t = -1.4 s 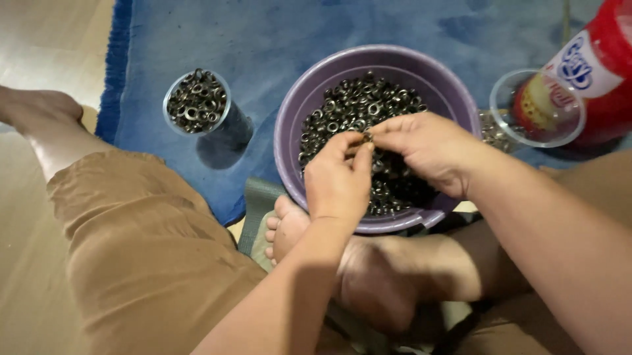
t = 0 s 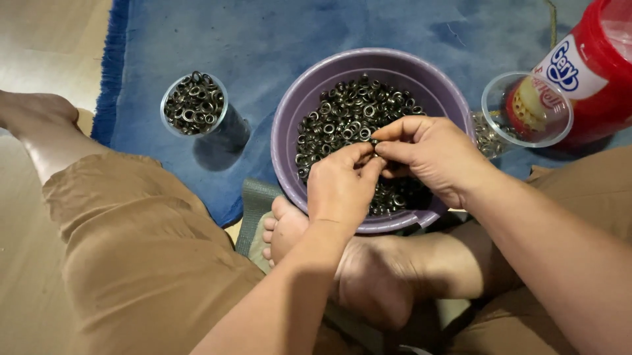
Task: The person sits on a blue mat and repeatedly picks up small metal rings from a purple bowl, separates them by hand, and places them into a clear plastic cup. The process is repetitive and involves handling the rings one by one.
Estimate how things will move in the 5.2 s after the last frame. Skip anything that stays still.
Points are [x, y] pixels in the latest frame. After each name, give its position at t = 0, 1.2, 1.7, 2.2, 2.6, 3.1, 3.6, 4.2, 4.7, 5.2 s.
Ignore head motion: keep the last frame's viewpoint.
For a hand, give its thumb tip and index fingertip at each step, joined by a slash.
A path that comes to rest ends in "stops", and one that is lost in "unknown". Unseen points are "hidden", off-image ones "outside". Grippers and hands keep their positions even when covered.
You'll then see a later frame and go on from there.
small dark metal ring: [374, 144] [355, 140] [321, 118] hidden hidden hidden hidden hidden hidden hidden
left hand: [381, 161]/[376, 149] [357, 143]/[355, 138] [324, 126]/[322, 120] [316, 141]/[320, 131] [368, 154]/[368, 140] [354, 145]/[357, 138] [367, 159]/[366, 153] [369, 155]/[367, 154] [370, 167]/[365, 159] [337, 120]/[344, 121]
right hand: [377, 147]/[376, 138] [379, 140]/[376, 129] [373, 149]/[373, 144] [397, 166]/[385, 159] [373, 147]/[368, 138] [372, 145]/[370, 137] [373, 118]/[366, 113] [357, 117]/[359, 114] [391, 140]/[389, 141] [479, 89]/[465, 88]

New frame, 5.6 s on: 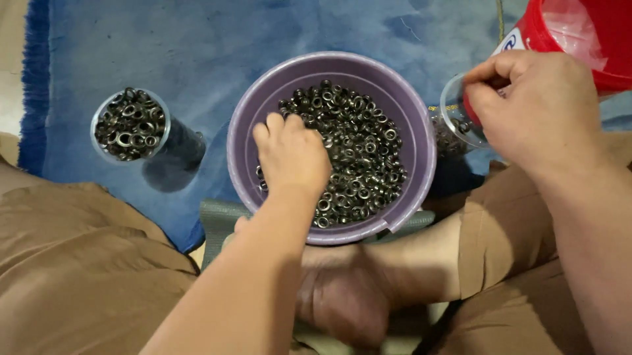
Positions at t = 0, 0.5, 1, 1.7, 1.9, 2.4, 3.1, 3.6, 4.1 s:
small dark metal ring: hidden [361, 143] [348, 158] hidden hidden hidden hidden hidden hidden
left hand: [304, 151]/[309, 154] [358, 158]/[365, 141] [352, 169]/[355, 158] [347, 163]/[348, 156] [355, 158]/[352, 165] [338, 143]/[339, 137] [311, 144]/[317, 143] [350, 161]/[346, 149] [338, 152]/[335, 119]
right hand: [481, 87]/[463, 85] [364, 148]/[357, 131] [352, 158]/[345, 152] [415, 107]/[411, 90] [457, 106]/[453, 98] [456, 84]/[456, 80] [359, 153]/[356, 147] [361, 154]/[354, 152] [348, 162]/[341, 149]

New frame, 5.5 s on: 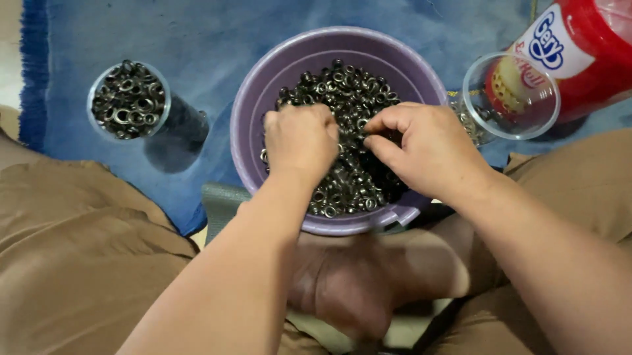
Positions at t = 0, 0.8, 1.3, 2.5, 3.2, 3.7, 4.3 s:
small dark metal ring: hidden hidden hidden hidden [371, 133] [357, 134] [359, 132]
left hand: [328, 124]/[325, 131] [318, 113]/[316, 111] [358, 140]/[366, 137] [296, 92]/[303, 94] [335, 113]/[335, 118] [358, 140]/[351, 125] [347, 139]/[358, 126]
right hand: [371, 138]/[365, 132] [370, 155]/[362, 148] [367, 136]/[359, 132] [442, 74]/[433, 72] [380, 137]/[373, 125] [372, 141]/[355, 127] [364, 138]/[360, 132]

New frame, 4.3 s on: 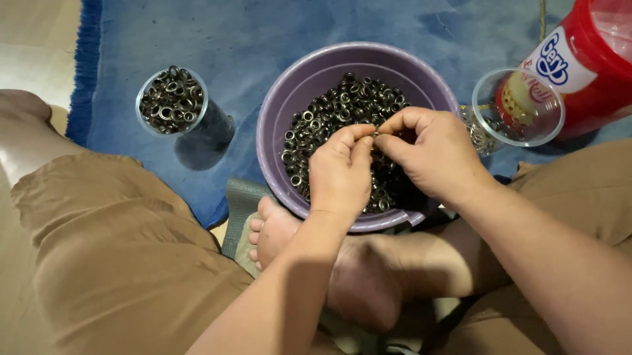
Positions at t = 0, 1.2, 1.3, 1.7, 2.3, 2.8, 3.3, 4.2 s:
left hand: [364, 140]/[374, 129] [390, 160]/[376, 144] [380, 151]/[362, 147] [342, 142]/[332, 128] [323, 140]/[330, 115] [340, 149]/[349, 145] [354, 146]/[345, 111] [358, 146]/[359, 141]
right hand: [381, 139]/[377, 134] [506, 106]/[495, 102] [510, 102]/[492, 96] [376, 125]/[366, 102] [348, 157]/[322, 129] [374, 114]/[376, 97] [340, 133]/[339, 127] [360, 137]/[361, 129]

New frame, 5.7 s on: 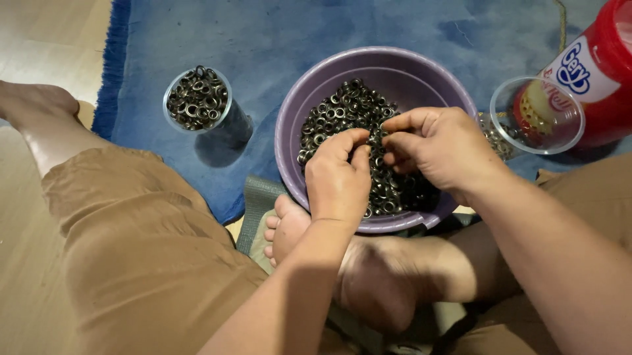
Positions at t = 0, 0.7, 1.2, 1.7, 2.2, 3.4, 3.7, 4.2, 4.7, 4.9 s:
small dark metal ring: hidden hidden [363, 138] [374, 133] [380, 142] [380, 140] [381, 144] hidden hidden hidden
left hand: [365, 146]/[366, 132] [377, 158]/[374, 151] [366, 144]/[358, 130] [371, 144]/[369, 131] [385, 152]/[381, 146] [375, 144]/[375, 144] [379, 151]/[379, 149] [386, 163]/[373, 156] [370, 154]/[373, 156] [372, 157]/[374, 158]
right hand: [391, 143]/[382, 132] [384, 132]/[389, 119] [372, 134]/[367, 130] [376, 131]/[378, 125] [378, 138]/[381, 127] [385, 139]/[376, 130] [389, 147]/[387, 145] [506, 116]/[514, 130] [505, 84]/[506, 81] [424, 100]/[419, 101]

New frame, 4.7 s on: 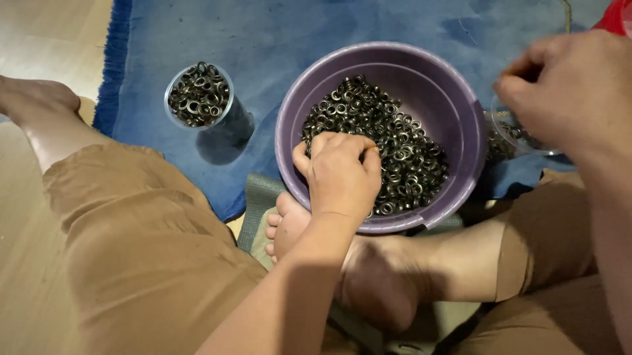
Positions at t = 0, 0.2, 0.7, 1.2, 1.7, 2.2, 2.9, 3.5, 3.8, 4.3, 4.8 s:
left hand: [373, 151]/[375, 154] [375, 155]/[376, 156] [379, 157]/[371, 144] [366, 139]/[361, 132] [382, 146]/[369, 123] [368, 140]/[368, 138] [370, 145]/[368, 135] [373, 149]/[370, 140] [367, 145]/[361, 138] [369, 149]/[365, 141] [365, 153]/[365, 146]
right hand: [510, 82]/[511, 79] [428, 98]/[423, 99] [390, 133]/[388, 130] [375, 140]/[375, 126] [377, 125]/[378, 116] [374, 140]/[374, 128] [376, 139]/[369, 127] [377, 140]/[379, 125] [378, 143]/[379, 124] [383, 136]/[377, 128] [521, 135]/[501, 134]

